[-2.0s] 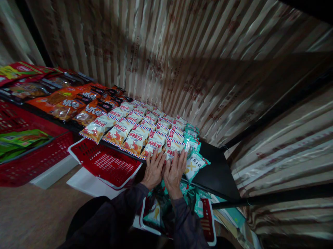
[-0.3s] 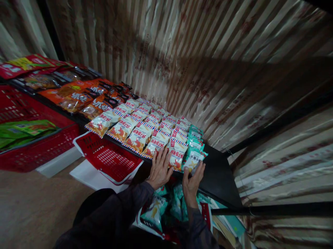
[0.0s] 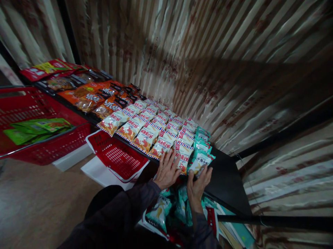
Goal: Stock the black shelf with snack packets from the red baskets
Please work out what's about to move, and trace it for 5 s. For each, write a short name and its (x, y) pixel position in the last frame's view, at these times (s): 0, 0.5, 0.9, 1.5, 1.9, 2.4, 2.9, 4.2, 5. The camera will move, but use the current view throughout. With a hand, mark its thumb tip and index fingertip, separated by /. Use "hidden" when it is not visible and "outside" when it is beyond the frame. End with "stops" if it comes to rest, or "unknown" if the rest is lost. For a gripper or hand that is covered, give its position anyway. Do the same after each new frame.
left hand: (180, 169)/(181, 156) (177, 167)/(185, 157) (175, 166)/(185, 158) (178, 170)/(182, 158) (158, 154)/(162, 143) (111, 127)/(105, 119) (119, 131)/(109, 123) (121, 127)/(120, 118) (133, 129)/(128, 118)
right hand: (191, 171)/(207, 166) (191, 173)/(204, 165) (190, 173)/(204, 166) (192, 177)/(206, 169) (167, 167)/(173, 154) (130, 148)/(127, 137) (126, 143)/(125, 133) (129, 141)/(128, 131) (139, 145)/(139, 135)

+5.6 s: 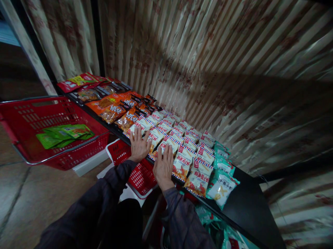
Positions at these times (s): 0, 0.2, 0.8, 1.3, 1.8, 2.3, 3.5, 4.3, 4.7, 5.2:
left hand: (150, 139)/(149, 130) (150, 139)/(149, 130) (150, 140)/(150, 131) (173, 164)/(177, 152) (180, 173)/(185, 161) (179, 171)/(184, 161) (178, 171)/(182, 159) (157, 148)/(158, 139) (141, 139)/(135, 130) (143, 137)/(139, 127)
right hand: (158, 159)/(159, 147) (158, 158)/(160, 146) (160, 159)/(161, 147) (179, 178)/(189, 166) (190, 181)/(198, 170) (189, 178)/(196, 167) (188, 181)/(198, 171) stops

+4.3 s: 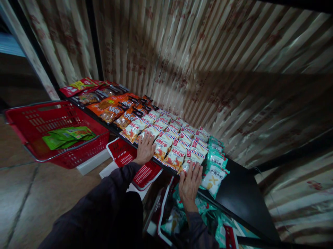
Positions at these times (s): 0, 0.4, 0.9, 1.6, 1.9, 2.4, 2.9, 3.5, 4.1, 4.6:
teal and white snack packet: (214, 180) (214, 180) (214, 180) (214, 180) (213, 177) (213, 176) (212, 175) (213, 173) (210, 176) (208, 177)
left hand: (154, 144)/(154, 137) (138, 137)/(132, 129) (140, 135)/(136, 127) (140, 135)/(135, 125) (180, 171)/(184, 158) (193, 177)/(198, 166) (198, 177)/(200, 163) (206, 174)/(206, 161) (207, 158)/(206, 148) (207, 158)/(204, 149)
right hand: (183, 173)/(192, 163) (182, 173)/(192, 164) (183, 173)/(192, 162) (188, 177)/(196, 166) (209, 183)/(223, 176) (208, 183)/(216, 172) (209, 184)/(217, 172) (208, 183)/(216, 173) (214, 168)/(224, 159) (212, 166)/(223, 158)

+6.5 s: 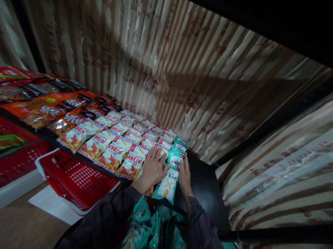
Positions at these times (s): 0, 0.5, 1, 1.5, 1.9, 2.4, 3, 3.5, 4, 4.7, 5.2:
left hand: (169, 164)/(166, 154) (169, 171)/(168, 158) (152, 163)/(151, 152) (156, 167)/(156, 155) (171, 180)/(172, 165) (172, 177)/(172, 164) (165, 161)/(165, 152) (168, 154)/(171, 149) (169, 154)/(169, 148) (167, 153)/(168, 148) (170, 152)/(170, 146)
right hand: (182, 162)/(185, 155) (177, 177)/(184, 164) (165, 176)/(171, 164) (166, 177)/(180, 166) (174, 173)/(183, 165) (180, 174)/(186, 164) (176, 155)/(176, 149) (172, 154)/(170, 147) (173, 147)/(173, 142) (173, 145)/(172, 143) (184, 149)/(182, 145)

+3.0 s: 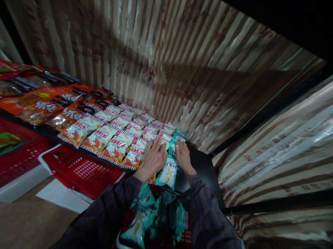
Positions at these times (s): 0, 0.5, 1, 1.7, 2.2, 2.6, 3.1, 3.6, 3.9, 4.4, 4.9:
teal and white snack packet: (168, 174) (168, 174) (168, 174) (168, 174) (168, 174) (171, 168) (169, 166) (171, 167) (171, 167) (169, 171) (169, 171)
left hand: (166, 152)/(166, 143) (168, 145)/(171, 140) (169, 146)/(169, 140) (168, 144)/(168, 139) (170, 143)/(170, 138) (176, 178)/(177, 160) (171, 177)/(176, 163) (173, 176)/(176, 162) (170, 183)/(177, 172) (155, 178)/(156, 163) (155, 173)/(157, 159)
right hand: (176, 146)/(176, 140) (172, 145)/(170, 138) (173, 138)/(172, 134) (172, 137)/(171, 134) (183, 139)/(182, 137) (191, 158)/(190, 154) (185, 161)/(182, 155) (184, 167)/(184, 160) (177, 176)/(184, 165) (165, 179)/(177, 168) (167, 179)/(177, 167)

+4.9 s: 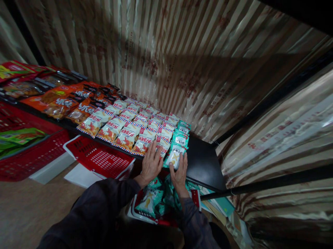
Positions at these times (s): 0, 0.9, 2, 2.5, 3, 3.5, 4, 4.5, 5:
right hand: (172, 163)/(181, 153) (174, 160)/(187, 151) (174, 155)/(188, 148) (173, 155)/(186, 148) unknown

